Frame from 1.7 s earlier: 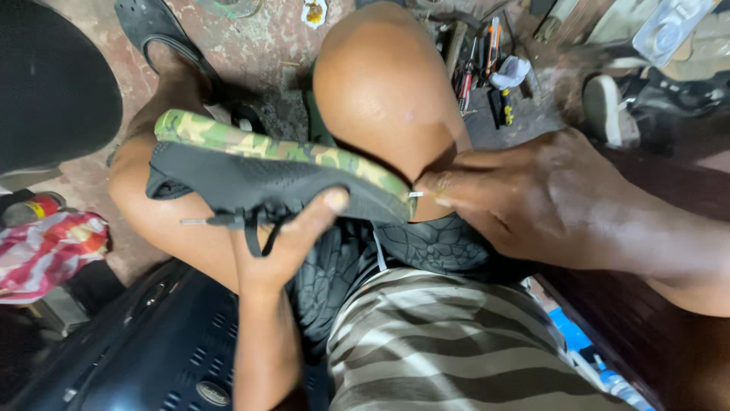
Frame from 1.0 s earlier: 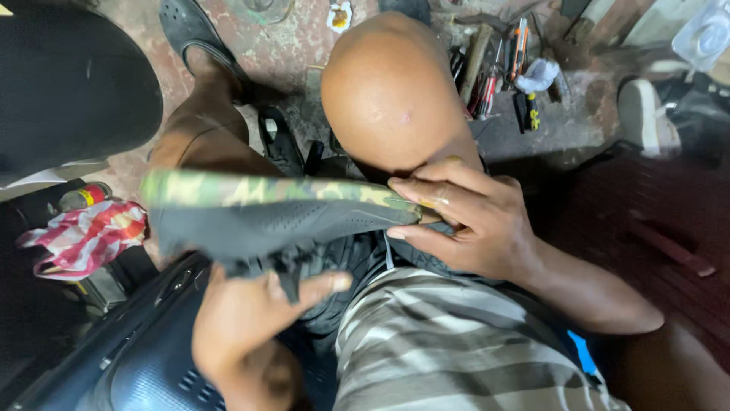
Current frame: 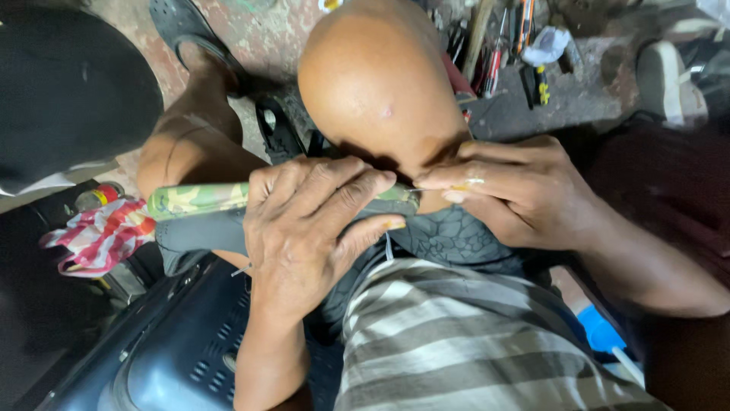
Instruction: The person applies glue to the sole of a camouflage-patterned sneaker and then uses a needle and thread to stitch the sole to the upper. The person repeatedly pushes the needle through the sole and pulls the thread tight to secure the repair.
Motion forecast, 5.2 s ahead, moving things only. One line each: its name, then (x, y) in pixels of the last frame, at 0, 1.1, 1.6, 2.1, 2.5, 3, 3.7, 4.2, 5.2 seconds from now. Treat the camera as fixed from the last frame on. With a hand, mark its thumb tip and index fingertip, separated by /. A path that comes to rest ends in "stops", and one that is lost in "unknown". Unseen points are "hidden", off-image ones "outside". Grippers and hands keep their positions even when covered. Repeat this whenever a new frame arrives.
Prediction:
black sneaker with camouflage sole: (245, 215) (247, 217) (245, 216) (248, 212) (249, 213) (239, 211) (277, 228) (279, 201) (282, 178)
wooden-handled stitching awl: (454, 188) (438, 201) (439, 203) (439, 200) (434, 203) (452, 206) (495, 214) (454, 205) (485, 175)
left hand: (400, 229)/(380, 174) (404, 229)/(385, 182) (404, 228)/(387, 184) (404, 228)/(394, 182) (401, 226)/(391, 182) (408, 229)/(381, 174) (78, 358)/(99, 285) (179, 278)/(161, 263) (289, 291)/(268, 288)
right hand: (453, 190)/(428, 177) (472, 209)/(423, 196) (453, 204)/(426, 198) (452, 208)/(428, 201) (475, 218)/(423, 201) (436, 210)/(415, 184) (301, 299)/(284, 249) (333, 198)/(329, 187) (375, 222)/(364, 203)

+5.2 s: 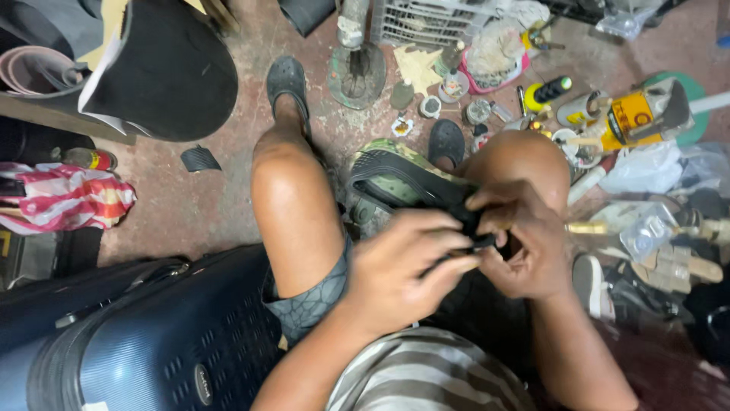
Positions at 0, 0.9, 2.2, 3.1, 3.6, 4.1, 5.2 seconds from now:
black sneaker with camouflage sole: (424, 188) (459, 191) (452, 201) (444, 208) (416, 212) (400, 231) (360, 236)
wooden-handled stitching awl: (586, 228) (621, 240) (612, 225) (604, 223) (578, 218) (562, 210) hidden
black thread: hidden (320, 154) hidden hidden hidden (510, 257) hidden
left hand: (450, 248)/(448, 236) (297, 156)/(284, 139) (338, 231)/(342, 246) (369, 244)/(372, 239) (367, 253)/(371, 245) (384, 271)/(389, 262) (346, 266)/(358, 248)
right hand: (479, 243)/(483, 225) (527, 240)/(533, 226) (495, 251)/(497, 244) (485, 262)/(482, 253) (459, 271)/(459, 265) (442, 302)/(440, 291) (512, 232)/(500, 221)

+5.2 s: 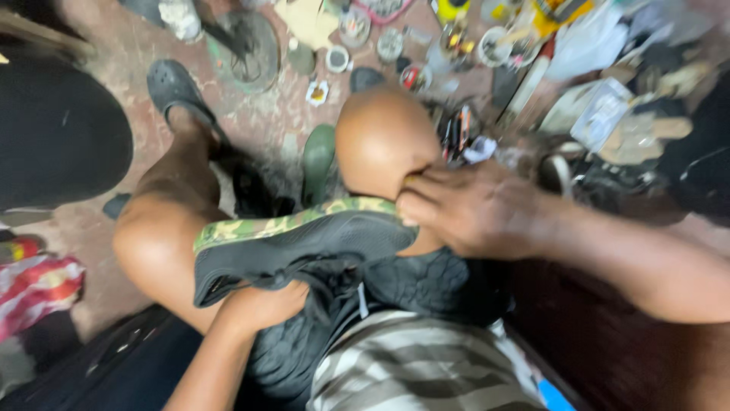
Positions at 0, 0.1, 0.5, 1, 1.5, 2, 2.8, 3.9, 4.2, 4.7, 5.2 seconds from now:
black sneaker with camouflage sole: (302, 245) (297, 242) (297, 241) (307, 234) (313, 233) (326, 227) (309, 223) (313, 229) (311, 223) (308, 229) (316, 228)
wooden-handled stitching awl: hidden hidden hidden (426, 195) (479, 173) (502, 196) (494, 216) (472, 214) (473, 222) (462, 208) (462, 222)
black thread: hidden hidden hidden hidden (434, 220) (463, 205) (453, 234) (438, 236) (435, 235) (431, 229) (429, 241)
left hand: (298, 283)/(305, 259) (290, 285)/(297, 263) (284, 272)/(297, 257) (295, 266)/(302, 256) (282, 272)/(258, 291) (273, 261)/(268, 247) (433, 240)/(428, 222) (427, 242)/(426, 227) (426, 238)/(427, 225) (425, 244)/(423, 230) (431, 246)/(420, 235)
right hand: (423, 209)/(407, 203) (431, 218)/(411, 209) (415, 231)/(394, 206) (411, 212)/(440, 186) (444, 199)/(490, 167) (455, 214)/(506, 191) (463, 248)/(506, 216) (447, 249)/(441, 220) (436, 247)/(444, 236) (454, 230)/(439, 222) (433, 243)/(439, 240)

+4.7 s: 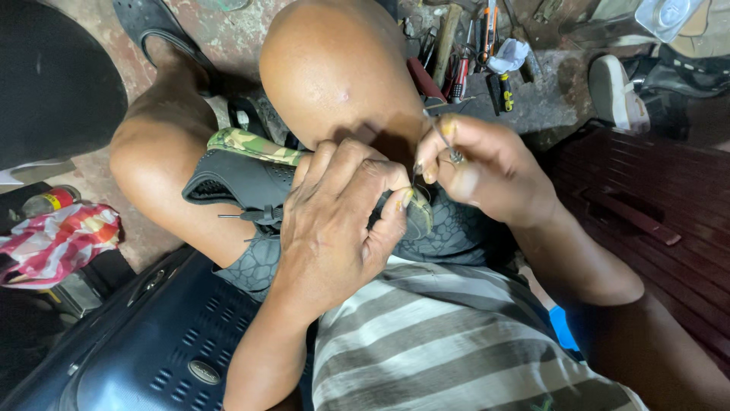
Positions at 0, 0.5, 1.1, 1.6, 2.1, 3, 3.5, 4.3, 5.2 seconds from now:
black sneaker with camouflage sole: (271, 188) (278, 187) (280, 181) (279, 182) (280, 179) (273, 181) (275, 177) (308, 186) (305, 188)
wooden-handled stitching awl: (453, 153) (455, 169) (451, 182) (454, 160) (463, 157) (477, 198) (483, 187) (474, 183) hidden
black thread: (414, 180) (413, 194) (407, 187) (413, 181) (417, 180) (395, 208) (385, 191) (440, 247) (426, 242)
left hand: (406, 199)/(400, 182) (412, 201)/(398, 189) (399, 194)/(382, 189) (403, 190)/(388, 185) (406, 192)/(389, 184) (368, 206)/(371, 161) (355, 197)/(358, 155) (444, 251)/(417, 136) (441, 244)/(392, 101)
right hand: (442, 180)/(428, 171) (420, 196)/(428, 193) (413, 208)/(420, 182) (432, 178)/(429, 179) (428, 177)/(431, 181) (461, 233)/(463, 227) (454, 205)/(458, 204) (429, 215)/(432, 189) (503, 217)/(479, 178)

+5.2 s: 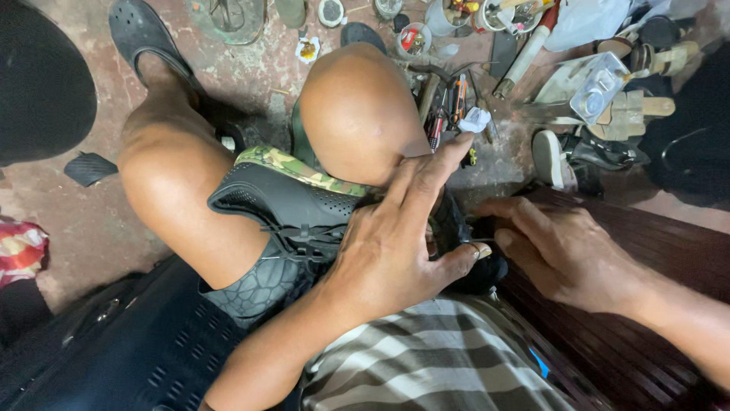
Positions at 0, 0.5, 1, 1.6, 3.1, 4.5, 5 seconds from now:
black sneaker with camouflage sole: (308, 205) (351, 184) (333, 223) (352, 204) (336, 221) (350, 214) (359, 226)
wooden-handled stitching awl: hidden hidden (451, 234) (482, 212) (465, 216) (474, 217) (482, 212)
black thread: (474, 250) hidden hidden (247, 255) (184, 248) (190, 242) (146, 262)
left hand: (478, 255)/(461, 127) (514, 266)/(510, 205) (222, 254)/(212, 247) (284, 244)/(252, 266) (313, 257)/(282, 259) (223, 247)/(205, 287) (206, 266)/(195, 271)
right hand: (505, 239)/(485, 205) (473, 256)/(452, 207) (424, 270)/(415, 209) (442, 248)/(444, 190) (429, 249)/(434, 193) (440, 246)/(448, 195) (458, 247)/(462, 185)

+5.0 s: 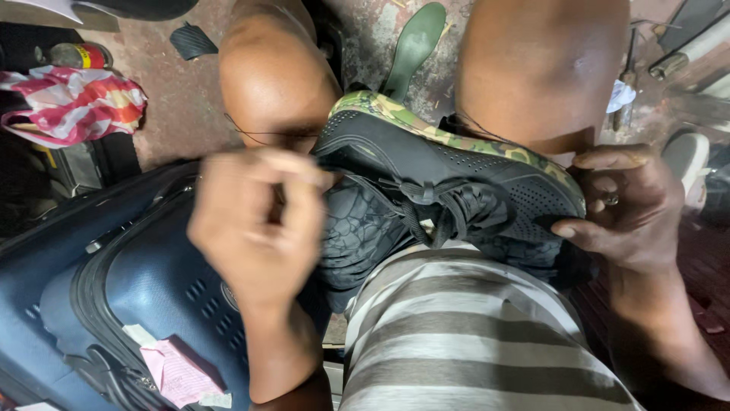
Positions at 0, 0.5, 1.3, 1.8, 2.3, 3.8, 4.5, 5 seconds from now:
black sneaker with camouflage sole: (445, 177) (441, 176) (431, 171) (437, 171) (419, 176) (421, 157) (401, 140) (373, 151)
wooden-handled stitching awl: (609, 199) (593, 204) (573, 211) (567, 218) (593, 163) (571, 150) (608, 163) (497, 154)
black thread: (251, 135) (268, 140) (290, 135) (300, 133) (318, 127) (308, 123) (475, 114) hidden
left hand: (303, 159)/(293, 161) (401, 187)/(382, 181) (386, 170)/(378, 174) (398, 168)/(391, 164) (397, 166)/(391, 161) (393, 186)/(398, 157) (392, 176)/(383, 141) (367, 184)/(355, 149)
right hand: (562, 229)/(593, 161) (539, 231)/(563, 162) (513, 240)/(535, 177) (516, 267)/(528, 173) (562, 188)/(530, 167) (564, 172)/(556, 157) (573, 158)/(556, 156) (492, 173)/(466, 158)

